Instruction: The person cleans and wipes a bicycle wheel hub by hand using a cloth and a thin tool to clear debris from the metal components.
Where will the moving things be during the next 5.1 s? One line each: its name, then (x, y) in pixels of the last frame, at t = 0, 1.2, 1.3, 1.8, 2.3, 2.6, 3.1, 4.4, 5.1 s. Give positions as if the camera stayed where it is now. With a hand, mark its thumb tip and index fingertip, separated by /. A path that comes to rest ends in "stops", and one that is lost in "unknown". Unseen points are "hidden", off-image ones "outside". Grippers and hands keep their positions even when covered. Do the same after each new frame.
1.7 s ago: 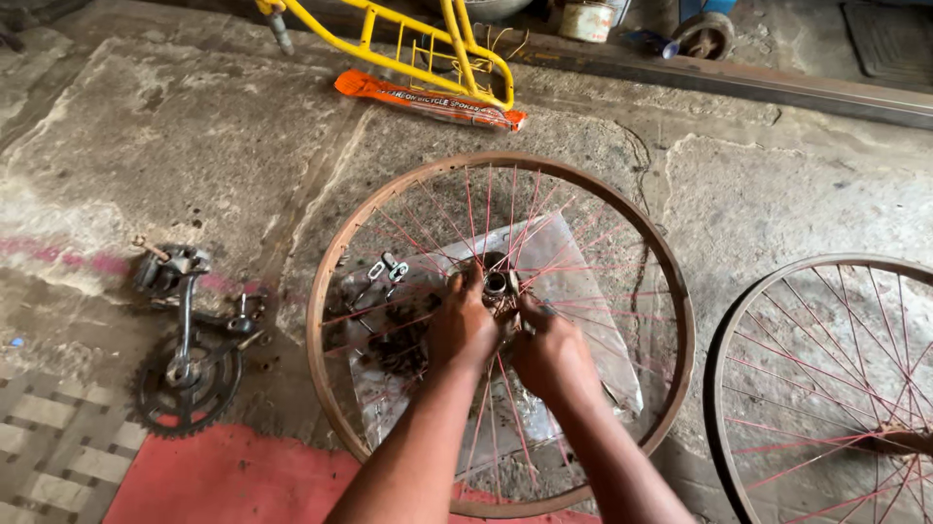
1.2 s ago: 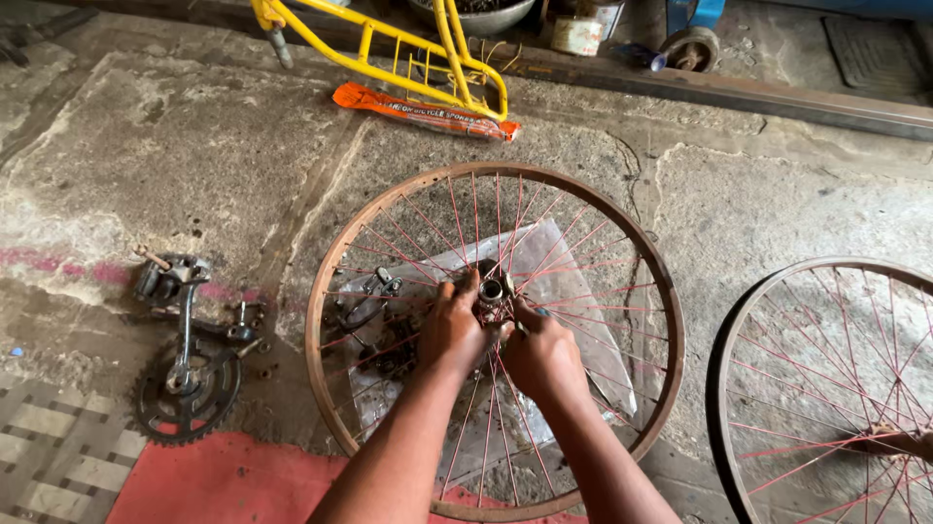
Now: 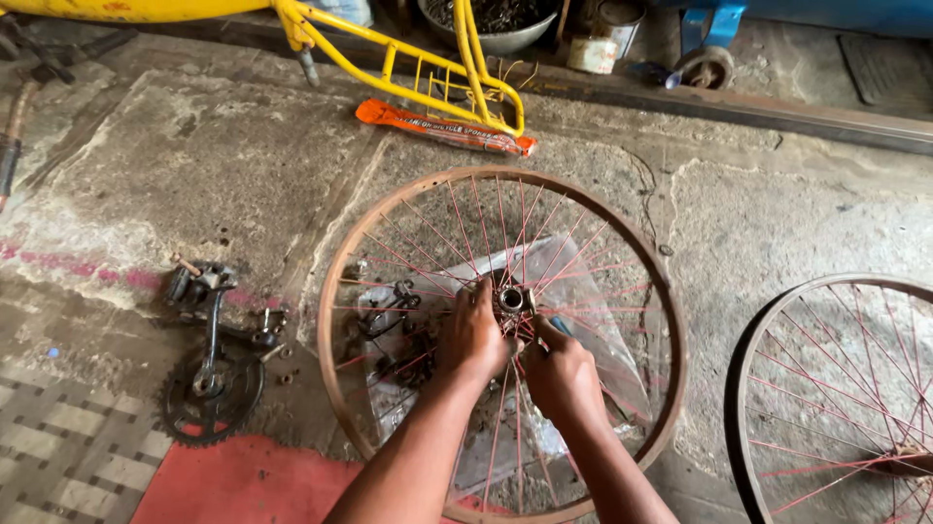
dirty toothbrush: (535, 313) (533, 311) (534, 309) (526, 294) (517, 318) (528, 316) (532, 289) hidden (530, 276)
left hand: (519, 343)/(481, 272) (509, 336)/(494, 263) (510, 339)/(496, 270) (489, 321)/(498, 266) (508, 328)/(494, 265) (506, 336)/(490, 267) (516, 334)/(483, 257) (523, 337)/(489, 270) (530, 340)/(495, 271)
right hand: (535, 339)/(535, 311) (539, 346)/(538, 311) (534, 347)/(534, 307) (525, 335)/(530, 301) (520, 355)/(524, 313) (543, 334)/(515, 308) (563, 288)/(541, 286) (537, 291)/(546, 294) (540, 264)/(543, 261)

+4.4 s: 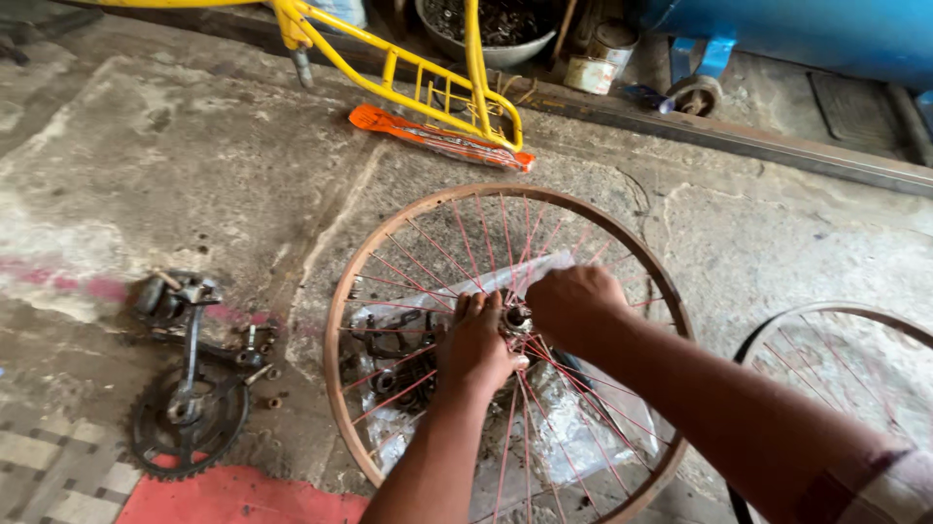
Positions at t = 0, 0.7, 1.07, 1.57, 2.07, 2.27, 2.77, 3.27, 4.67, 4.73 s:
dirty toothbrush: hidden (539, 299) (559, 322) (483, 279) (585, 326) (569, 355) (517, 252) (573, 355) (681, 307) (689, 314)
left hand: (527, 360)/(491, 288) (534, 363)/(498, 290) (531, 364)/(493, 293) (531, 357)/(489, 288) (535, 368)/(495, 292) (533, 369)/(495, 296) (535, 366)/(498, 294) (538, 366)/(500, 293) (361, 329)/(324, 341) (356, 329)/(325, 345)
right hand: (546, 313)/(553, 317) (550, 286)/(552, 283) (586, 344)/(581, 329) (475, 285)/(481, 283) (616, 322)/(622, 327) (575, 358)/(589, 368) (504, 235)/(509, 234) (587, 349)/(601, 358) (716, 347)/(705, 334) (722, 352)/(711, 337)

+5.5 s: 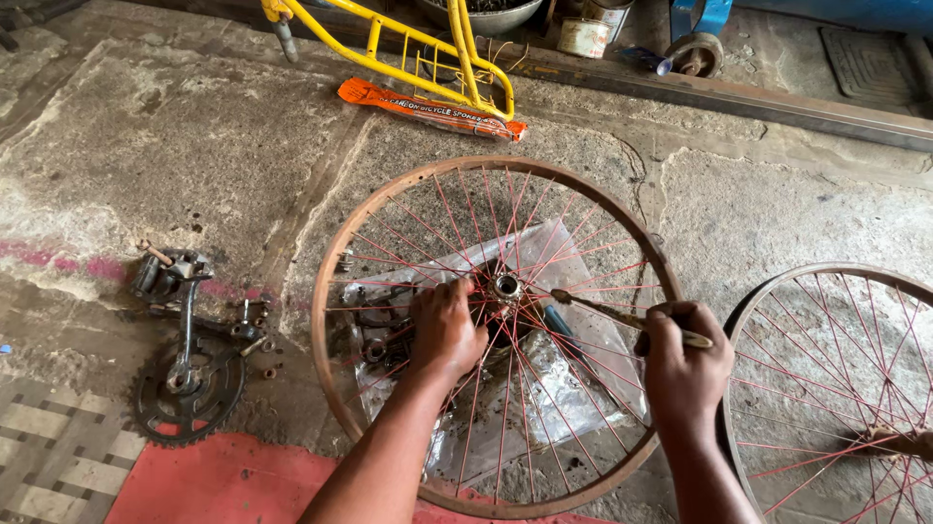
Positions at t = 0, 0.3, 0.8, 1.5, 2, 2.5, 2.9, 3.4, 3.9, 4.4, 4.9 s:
rusty bicycle wheel with red spokes: (500, 320) (482, 317) (439, 306) (479, 319) (481, 319) stops
dirty toothbrush: (627, 317) (619, 317) (517, 293) (609, 322) (539, 334) (519, 327) (518, 328) (516, 326) (520, 332) (526, 328) (533, 338)
left hand: (485, 330)/(466, 280) (465, 313)/(453, 278) (426, 320)/(419, 280) (464, 327)/(452, 295) (507, 330)/(473, 255) (509, 339)/(479, 257) stops
right hand: (660, 318)/(646, 321) (655, 307)/(643, 312) (517, 311)/(518, 302) (651, 325)/(641, 314) (574, 349)/(564, 330) (527, 342)/(526, 323) (530, 347)/(526, 335) (526, 343)/(522, 331) (532, 352)/(529, 339) (541, 333)/(537, 321) (540, 338)/(539, 329)

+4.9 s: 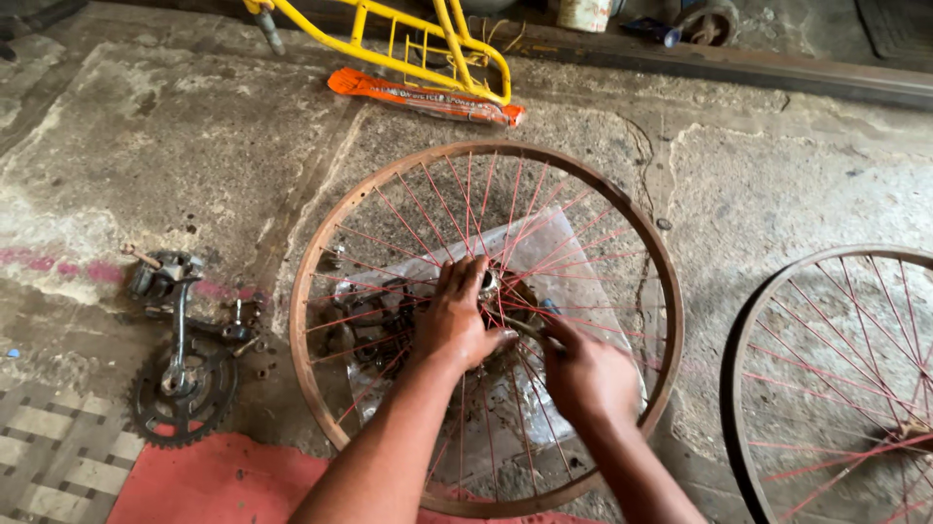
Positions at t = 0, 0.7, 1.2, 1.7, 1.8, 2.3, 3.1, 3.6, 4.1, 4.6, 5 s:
dirty toothbrush: (534, 333) (526, 320) (535, 330) (530, 321) (516, 319) (528, 333) (548, 345) (513, 332) (518, 326) stops
left hand: (508, 335)/(477, 251) (507, 331)/(476, 247) (509, 332)/(477, 249) (510, 328)/(475, 249) (510, 328)/(474, 248) (508, 328)/(475, 246) (482, 319)/(471, 255) (475, 335)/(468, 252) (486, 328)/(468, 255) (480, 326)/(465, 252) (478, 327)/(464, 253)
right hand: (540, 334)/(541, 324) (535, 326)/(543, 317) (550, 336)/(557, 325) (545, 335)/(545, 322) (527, 333)/(527, 320) (542, 350)/(538, 339) (561, 344)/(557, 336) (518, 338)/(512, 322) (533, 353)/(526, 333) (533, 341)/(518, 324) (529, 344)/(516, 327)

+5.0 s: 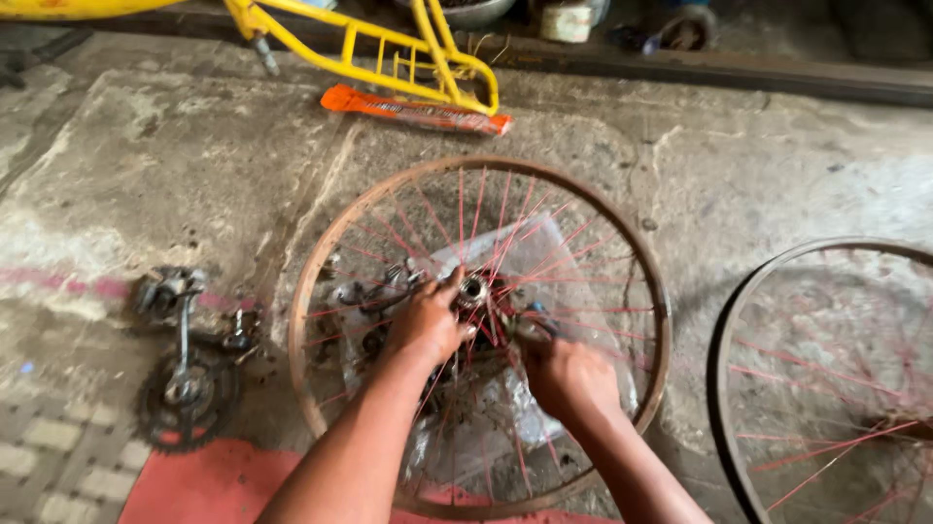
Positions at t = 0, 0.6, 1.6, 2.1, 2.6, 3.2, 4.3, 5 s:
dirty toothbrush: (513, 330) (508, 335) (511, 350) (502, 324) (515, 335) (512, 330) (584, 328) (538, 331)
left hand: (473, 332)/(457, 261) (474, 331)/(457, 260) (473, 331)/(458, 263) (476, 326)/(460, 258) (476, 327)/(459, 259) (474, 326)/(457, 257) (470, 345)/(465, 271) (431, 308)/(462, 264)
right hand: (521, 346)/(509, 330) (519, 355)/(509, 334) (521, 350)/(512, 342) (519, 349)/(513, 330) (534, 342)/(516, 328) (515, 344)/(508, 328) (603, 333)/(602, 327) (561, 330)/(555, 324)

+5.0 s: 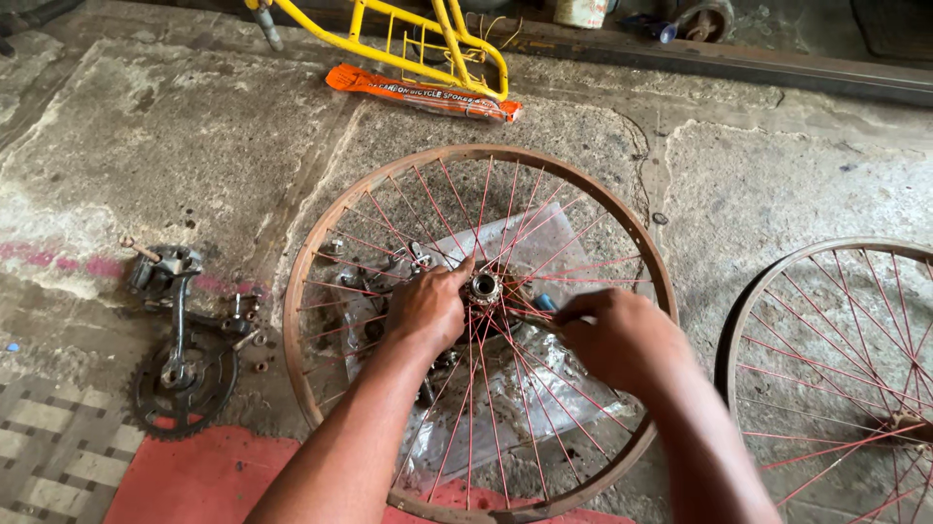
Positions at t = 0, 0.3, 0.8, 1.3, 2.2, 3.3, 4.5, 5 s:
rusty bicycle wheel with red spokes: (483, 317) (483, 320) (478, 321) (470, 312) (476, 313) (478, 207) outside (113, 175)
dirty toothbrush: (545, 323) (601, 307) (545, 323) (541, 310) (568, 316) outside hidden hidden
left hand: (436, 296)/(468, 253) (431, 297)/(474, 258) (491, 333)/(474, 250) (483, 324)/(466, 245) (484, 328)/(466, 244) (422, 217)/(371, 153) unknown
right hand: (569, 323)/(562, 317) (627, 316)/(617, 313) (557, 330)/(550, 320) (568, 319)/(566, 314) (599, 320)/(598, 319) outside unknown

